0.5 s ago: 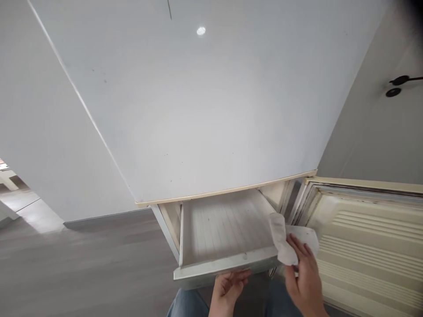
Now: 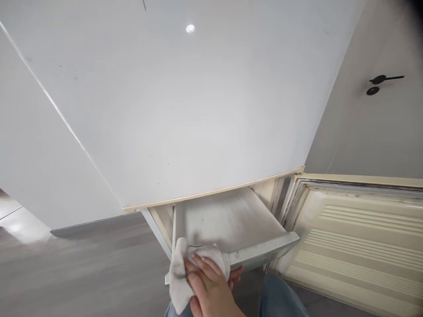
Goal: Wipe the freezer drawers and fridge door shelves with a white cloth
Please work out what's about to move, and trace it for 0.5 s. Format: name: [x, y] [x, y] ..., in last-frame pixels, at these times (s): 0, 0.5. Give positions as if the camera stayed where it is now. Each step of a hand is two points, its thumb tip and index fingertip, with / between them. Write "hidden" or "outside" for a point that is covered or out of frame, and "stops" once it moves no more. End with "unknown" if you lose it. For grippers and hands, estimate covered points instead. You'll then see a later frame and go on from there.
white cloth: [193, 269] [240, 260]
right hand: [191, 294]/[183, 273] [248, 281]/[236, 258]

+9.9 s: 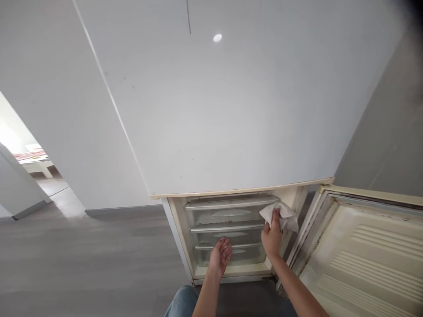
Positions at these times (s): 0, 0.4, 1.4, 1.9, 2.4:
white cloth: [279, 215] [257, 208] [241, 232] [282, 262] [296, 285]
left hand: [221, 239]/[224, 237] [222, 238]/[223, 234] [220, 246]/[220, 240] [219, 230]/[221, 231] [221, 238]/[224, 244]
right hand: [266, 220]/[274, 208] [249, 221]/[249, 204] [241, 243]/[230, 237] [292, 257]/[289, 252] [302, 278]/[298, 271]

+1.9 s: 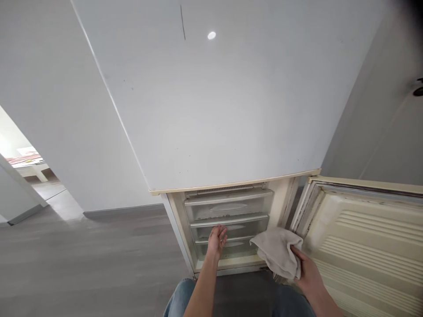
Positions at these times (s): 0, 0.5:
white cloth: [278, 252] [291, 272]
left hand: [218, 225]/[220, 226] [220, 232]/[223, 238]
right hand: [287, 246]/[284, 243] [297, 265]/[293, 260]

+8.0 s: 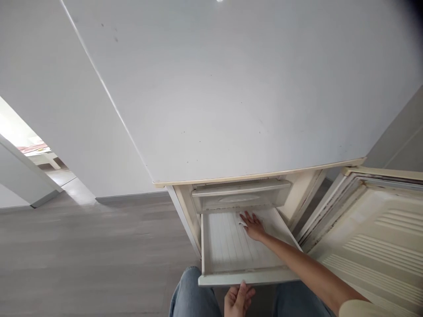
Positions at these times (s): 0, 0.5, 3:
white cloth: [250, 219] [241, 227] [219, 222]
right hand: [245, 226]/[242, 216] [235, 234]/[236, 224] [220, 226]/[214, 218]

